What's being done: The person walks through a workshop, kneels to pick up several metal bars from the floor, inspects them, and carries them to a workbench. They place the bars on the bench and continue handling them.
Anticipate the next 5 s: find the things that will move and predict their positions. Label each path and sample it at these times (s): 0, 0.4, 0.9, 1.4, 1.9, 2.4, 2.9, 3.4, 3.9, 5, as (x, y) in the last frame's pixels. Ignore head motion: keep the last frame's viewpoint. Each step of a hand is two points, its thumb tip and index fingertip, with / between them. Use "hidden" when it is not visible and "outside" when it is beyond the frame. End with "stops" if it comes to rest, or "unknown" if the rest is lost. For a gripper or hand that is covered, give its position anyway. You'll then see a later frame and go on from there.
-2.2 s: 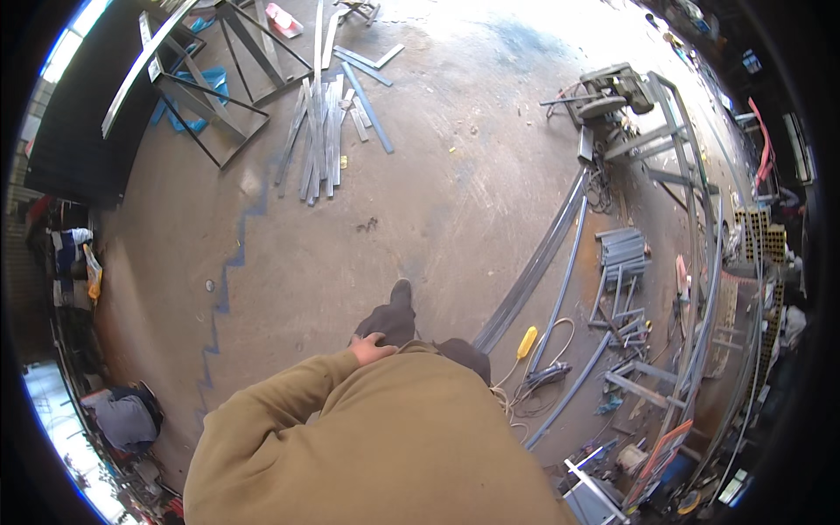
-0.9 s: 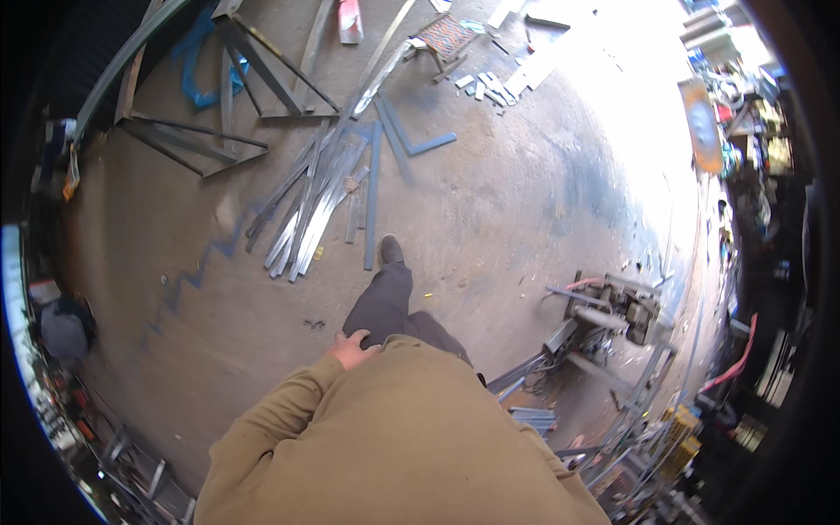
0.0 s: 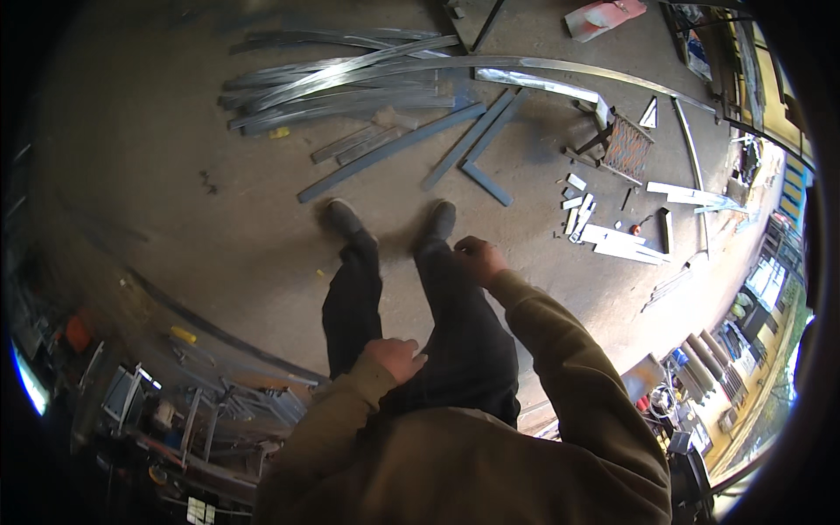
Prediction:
shiny L-shaped steel square: (551, 87) (551, 87) (551, 87) (546, 84) (543, 86) (550, 95) (471, 64) (340, 117) (289, 179) (310, 148)
left hand: (424, 357)/(411, 349) (402, 278)/(391, 276) (383, 229)/(375, 209) (392, 213)/(381, 194) (399, 224)/(387, 198) (402, 229)/(388, 203) (397, 239)/(379, 217) (390, 254)/(372, 241) (390, 260)/(372, 248) (287, 183)/(282, 175)
right hand: (455, 255)/(458, 250) (437, 212)/(440, 207) (495, 96)/(498, 81) (495, 81)/(493, 68) (498, 87)/(491, 74) (501, 106)/(497, 92) (444, 78)/(447, 60) (307, 139)/(309, 113) (266, 174)/(266, 140) (332, 107)/(319, 95)

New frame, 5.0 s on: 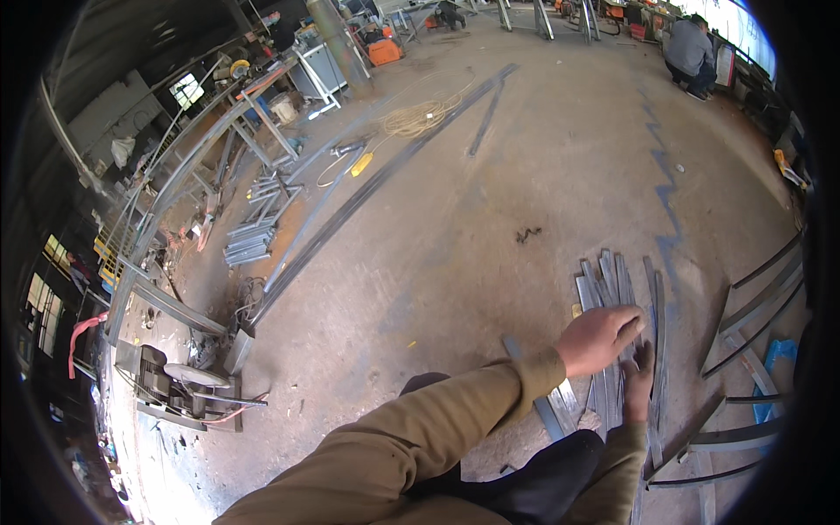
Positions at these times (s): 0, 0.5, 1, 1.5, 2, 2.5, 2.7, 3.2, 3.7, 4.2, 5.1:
shiny L-shaped steel square: (629, 349) (605, 350) (608, 337) (594, 328) (593, 327) (588, 318) (582, 314) (566, 300) (586, 321) stops
short blue-grey flat bar: (490, 521) (490, 521) (490, 521) (490, 521) (490, 521) (490, 521) (495, 520) (508, 515) (553, 509) (555, 503) (562, 502)
left hand: (639, 327)/(636, 322) (632, 299)/(626, 301) (618, 284)/(624, 285) (602, 261)/(609, 257) (599, 271)/(607, 256) (594, 239)/(604, 248) (585, 247)/(588, 241) (559, 222)/(567, 217) (586, 251)/(604, 256) (590, 244)/(602, 252) (585, 242)/(594, 254)
right hand: (630, 366)/(639, 351) (596, 389)/(598, 381) (542, 405)/(539, 406) (507, 389)/(505, 386) (493, 381)/(492, 379) (505, 402)/(502, 398) (568, 466)/(573, 460) (501, 520)/(517, 519) (543, 506)/(552, 493) (539, 500)/(544, 487) (537, 500)/(542, 490)

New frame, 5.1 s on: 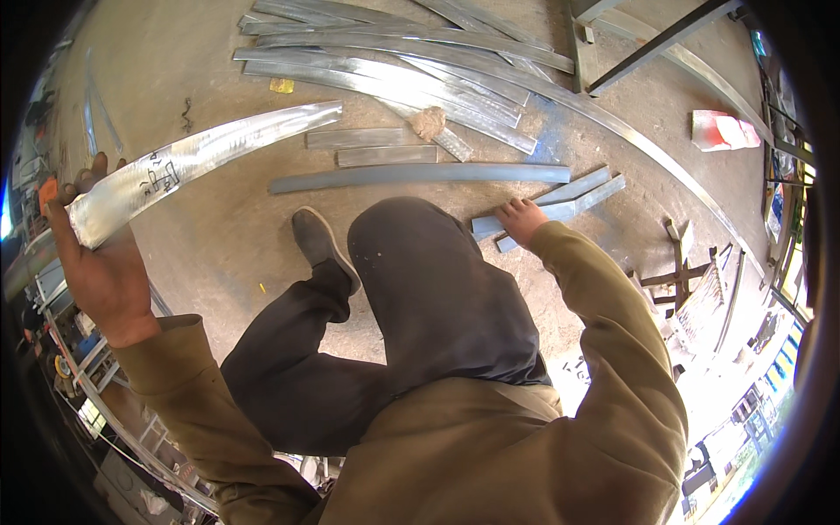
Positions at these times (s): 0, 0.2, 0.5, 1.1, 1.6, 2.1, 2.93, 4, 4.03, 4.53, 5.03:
shiny L-shaped steel square: (186, 159) (189, 157) (190, 155) (185, 158) (164, 172) (157, 172) (170, 163) (187, 163) (186, 161) (196, 155) (196, 154)
short silver metal strips: (375, 148) (375, 148) (375, 148) (375, 148) (372, 150) (372, 158) (355, 142) (425, 192) (428, 193) (441, 211) (440, 204)
right hand: (510, 225)/(500, 212) (509, 225)/(499, 212) (509, 225)/(500, 213) (480, 214)/(478, 199) (418, 162)/(421, 140) (413, 168)/(416, 151) (380, 145)/(381, 128) (442, 218)/(452, 200) (447, 221)/(456, 203) (468, 237)/(473, 221) (471, 226)/(475, 215)

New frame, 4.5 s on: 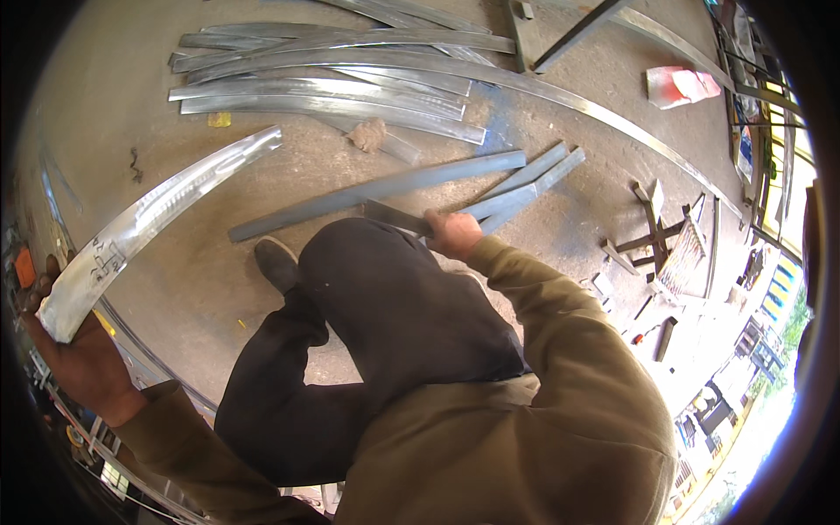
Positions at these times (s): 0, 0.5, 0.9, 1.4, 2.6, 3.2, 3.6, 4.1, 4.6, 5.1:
shiny L-shaped steel square: (142, 220) (142, 220) (138, 229) (137, 233) (145, 186) (139, 180) (139, 185) (136, 187) (140, 181) (144, 179)
short blue-grey flat bar: (499, 206) (499, 206) (499, 206) (499, 206) (499, 206) (499, 206) (499, 206) (509, 180) (526, 204) (516, 199)
short silver metal strips: (399, 218) (396, 212) (363, 123) (362, 108) (369, 109) stops
left hand: (36, 314)/(40, 280) (33, 313)/(38, 277) (37, 317)/(41, 286) (39, 311)/(50, 286) (17, 267)/(32, 226) unknown
right hand: (431, 239)/(433, 221) (432, 227)/(434, 215) (399, 144)/(400, 130) (399, 120)/(393, 102) (266, 255)/(268, 249) (249, 275)/(250, 274) (461, 213)/(454, 188) (504, 197)/(513, 178) (526, 189)/(535, 199) (502, 192)/(526, 202)

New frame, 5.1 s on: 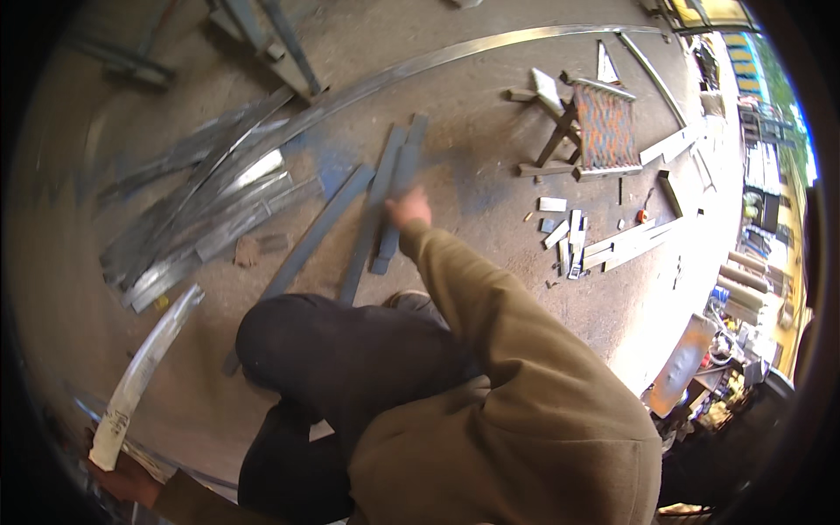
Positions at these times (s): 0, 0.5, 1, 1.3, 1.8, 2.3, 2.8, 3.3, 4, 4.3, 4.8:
shiny L-shaped steel square: (139, 371) (140, 363) (133, 360) (131, 369) (135, 390) (152, 395) (207, 358) (192, 353) stops
short blue-grey flat bar: (399, 199) (398, 195) (390, 216) (389, 203) (382, 207) (380, 215) (311, 250) (218, 401) hidden hidden hidden
medium blue-grey flat bar: (399, 194) (409, 194) (404, 215) (388, 205) (365, 217) (348, 231) (277, 270) (164, 456) hidden hidden hidden
longer blue-grey flat bar: (371, 214) (371, 214) (371, 206) (375, 214) (375, 218) (373, 214) (301, 246) (209, 401) hidden hidden hidden
left hand: (95, 448)/(81, 446) (91, 429)/(78, 431) (78, 426)/(71, 418) (76, 448)/(73, 423) (91, 464)/(86, 444) (126, 466)/(119, 460) (187, 461)/(186, 456) (242, 523)/(241, 509) unknown
right hand: (386, 202)/(417, 192) (380, 203)/(408, 196) (377, 215)/(402, 208) (373, 219)/(396, 212) (369, 208)/(397, 205) (386, 201)/(385, 199) (325, 201)/(323, 199) (230, 326)/(225, 328) unknown

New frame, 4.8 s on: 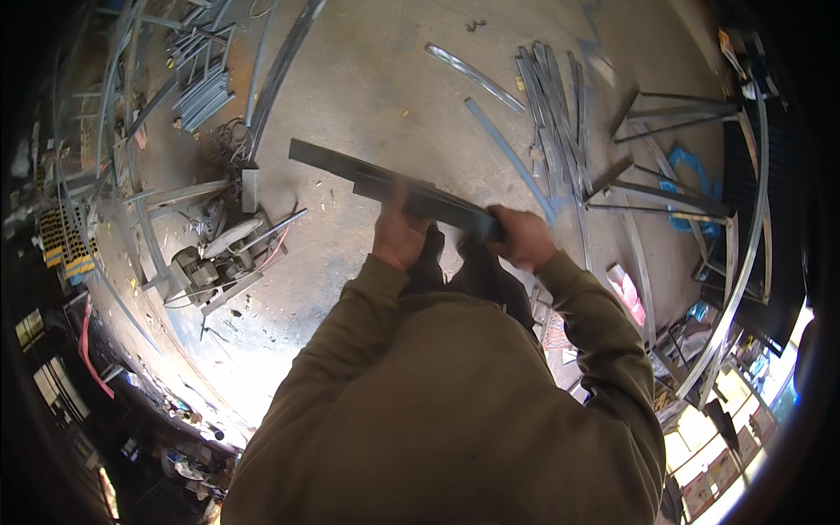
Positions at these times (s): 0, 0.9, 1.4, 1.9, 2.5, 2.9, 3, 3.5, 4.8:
short blue-grey flat bar: (423, 203) (420, 232) (431, 227) (466, 229) (501, 252) (527, 247) (534, 246) (533, 227) hidden
medium blue-grey flat bar: (407, 194) (404, 219) (406, 211) (454, 219) (496, 241) (536, 239) (546, 239) (545, 215) (546, 178)
longer blue-grey flat bar: (391, 186) (391, 209) (391, 200) (439, 205) (481, 228) (523, 230) (534, 231) (536, 212) (522, 193)
left hand: (396, 182)/(412, 180) (338, 162)/(357, 166) (383, 178)/(402, 188) (448, 196)/(469, 208) (499, 232)/(507, 240) (526, 246)/(524, 248) (526, 245)/(523, 247) (526, 220)/(520, 216) (522, 218)/(531, 213)
right hand: (489, 247)/(488, 213) (489, 299)/(478, 253) (456, 279)/(468, 235) (483, 279)/(498, 254) (517, 297)/(524, 284) (537, 297)/(542, 287) (544, 294)/(548, 287) (543, 257)/(544, 254) (544, 170)/(551, 166)

